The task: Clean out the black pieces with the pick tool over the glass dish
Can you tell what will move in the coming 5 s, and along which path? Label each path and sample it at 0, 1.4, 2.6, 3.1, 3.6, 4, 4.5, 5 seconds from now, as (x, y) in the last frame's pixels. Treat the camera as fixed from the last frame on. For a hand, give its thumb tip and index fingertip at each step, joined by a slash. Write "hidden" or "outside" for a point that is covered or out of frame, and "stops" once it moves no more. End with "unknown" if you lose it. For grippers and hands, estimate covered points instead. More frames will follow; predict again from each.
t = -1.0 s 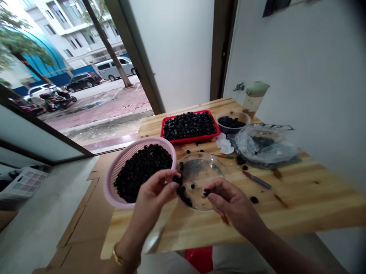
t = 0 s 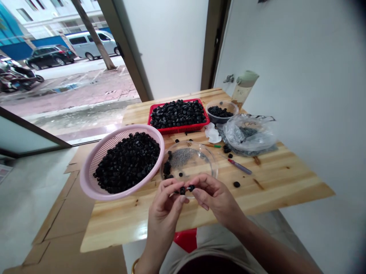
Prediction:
round black cap piece: (182, 190) (179, 199) (193, 229) (192, 228) (190, 230) (187, 224) (192, 234) (189, 224)
small black insert piece: (191, 188) (185, 200) (200, 233) (197, 231) hidden hidden hidden hidden
left hand: (184, 196)/(185, 185) (180, 203)/(176, 193) (192, 238)/(196, 223) (187, 235)/(195, 223) (189, 237)/(195, 223) (186, 228)/(192, 218) (188, 241)/(196, 228) (187, 230)/(194, 221)
right hand: (192, 189)/(190, 187) (188, 204)/(182, 200) (208, 264)/(188, 204) (198, 254)/(194, 226) (194, 248)/(194, 227) (190, 237)/(190, 224) (194, 251)/(193, 234) (186, 238)/(192, 230)

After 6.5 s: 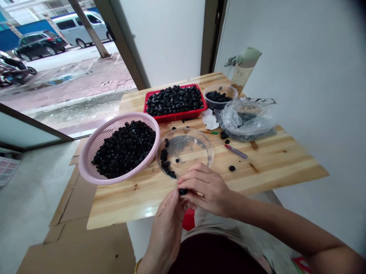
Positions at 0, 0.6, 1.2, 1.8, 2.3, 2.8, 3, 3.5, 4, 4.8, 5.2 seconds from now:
pick tool with red and purple handle: (235, 151) (235, 151) (234, 149) (233, 147) (204, 190) (198, 192) (189, 193) (180, 184) (192, 184) (193, 183) (199, 183)
round black cap piece: (183, 191) (183, 193) (176, 188) (167, 183) (170, 183) (172, 186) (169, 184) (167, 172) (168, 173) (171, 174) (174, 174)
left hand: (179, 188)/(187, 186) (180, 190)/(186, 188) (173, 184)/(185, 185) (164, 182)/(172, 178) (167, 182)/(176, 179) (170, 186)/(177, 184) (169, 185)/(175, 182) (168, 171)/(174, 170) (166, 172)/(171, 166) (169, 172)/(173, 172) (172, 175)/(176, 165)
right hand: (184, 192)/(180, 192) (184, 193)/(180, 191) (212, 167)/(208, 157) (235, 150)/(230, 144) (212, 193)/(196, 190) (212, 198)/(192, 191) (212, 209)/(190, 190) (195, 197)/(182, 184) (205, 194)/(187, 181) (206, 194)/(189, 184) (208, 189)/(190, 183)

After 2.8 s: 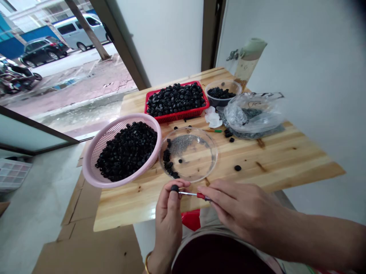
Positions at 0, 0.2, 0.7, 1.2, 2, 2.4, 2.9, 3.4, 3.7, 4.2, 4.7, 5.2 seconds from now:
pick tool with red and purple handle: (202, 196) (193, 196) (183, 187) (196, 188) (199, 187) (205, 188) (213, 195) (206, 196) (209, 196) (205, 198) (197, 198) (202, 195)
round black cap piece: (175, 189) (172, 187) (170, 174) (171, 176) (173, 177) (177, 177) (177, 184) stops
left hand: (174, 189)/(180, 186) (172, 188)/(178, 184) (170, 173)/(176, 172) (169, 174)/(173, 168) (172, 175)/(176, 174) (174, 178)/(179, 167) (176, 184)/(181, 177) (175, 181)/(183, 178) (175, 184)/(178, 178) (176, 185)/(179, 179) (174, 183)/(179, 177) (174, 180)/(184, 178)
right hand: (218, 202)/(196, 195) (217, 213)/(193, 194) (199, 200)/(185, 187) (209, 197)/(191, 184) (211, 198)/(193, 187) (213, 192)/(194, 186) (216, 194)/(195, 190) (213, 197)/(192, 191) (215, 195)/(196, 191) (214, 198)/(192, 191) (216, 208)/(193, 191) (216, 202)/(195, 190)

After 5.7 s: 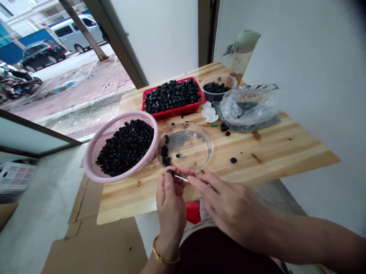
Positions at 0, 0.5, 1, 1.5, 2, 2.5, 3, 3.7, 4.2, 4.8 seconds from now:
pick tool with red and purple handle: (184, 180) (177, 180) (200, 179) (195, 178) (192, 176) (187, 178) (184, 181) (187, 182) (187, 181) (182, 180)
left hand: (168, 172)/(177, 171) (161, 168)/(173, 168) (164, 165)/(169, 162) (170, 167)/(180, 164) (166, 165)/(180, 170) (170, 170)/(182, 176) (164, 168)/(182, 176) (165, 168)/(178, 169) (165, 167)/(180, 179) (161, 167)/(176, 174)
right hand: (208, 195)/(188, 178) (194, 197)/(181, 180) (214, 188)/(194, 176) (209, 185)/(190, 174) (211, 184)/(191, 177) (213, 190)/(189, 180) (205, 196)/(189, 181) (209, 195)/(188, 180) (213, 193)/(190, 180) (202, 195)/(185, 176)

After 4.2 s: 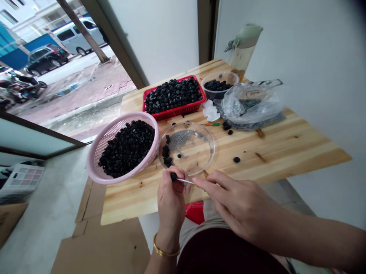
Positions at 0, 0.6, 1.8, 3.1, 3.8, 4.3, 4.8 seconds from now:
pick tool with red and purple handle: (189, 183) (183, 182) (191, 171) (187, 174) (187, 173) (189, 171) (191, 167)
round black cap piece: (173, 177) (170, 175) (180, 171) (177, 172) (176, 167) (179, 165) (181, 165)
left hand: (166, 168)/(182, 180) (162, 169)/(177, 176) (173, 160)/(183, 165) (178, 172)/(181, 166) (173, 166)/(179, 164) (176, 165)/(182, 162) (178, 159)/(186, 158)
right hand: (215, 195)/(192, 181) (205, 196)/(186, 177) (217, 189)/(196, 172) (211, 192)/(191, 173) (199, 191)/(195, 174) (200, 191)/(193, 171) (213, 184)/(193, 170)

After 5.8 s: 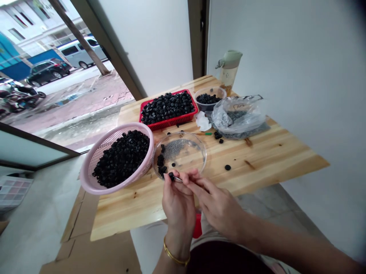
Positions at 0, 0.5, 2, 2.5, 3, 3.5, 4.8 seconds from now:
pick tool with red and purple handle: (180, 180) hidden hidden (221, 152) stops
round black cap piece: (172, 177) (173, 178) (180, 178) (180, 182) (174, 174) (173, 180) (171, 182)
small black insert piece: hidden hidden hidden hidden (186, 163) (178, 173) (175, 181)
left hand: (168, 171)/(178, 176) (171, 174)/(177, 179) (178, 174)/(186, 175) (179, 176)/(188, 176) (174, 172)/(176, 171) (171, 181)/(172, 175) (170, 183)/(172, 178)
right hand: (198, 195)/(181, 179) (193, 200)/(183, 186) (211, 163)/(203, 158) (182, 182)/(179, 181) (187, 164)/(186, 161) (179, 176)/(177, 173) (178, 181)/(172, 181)

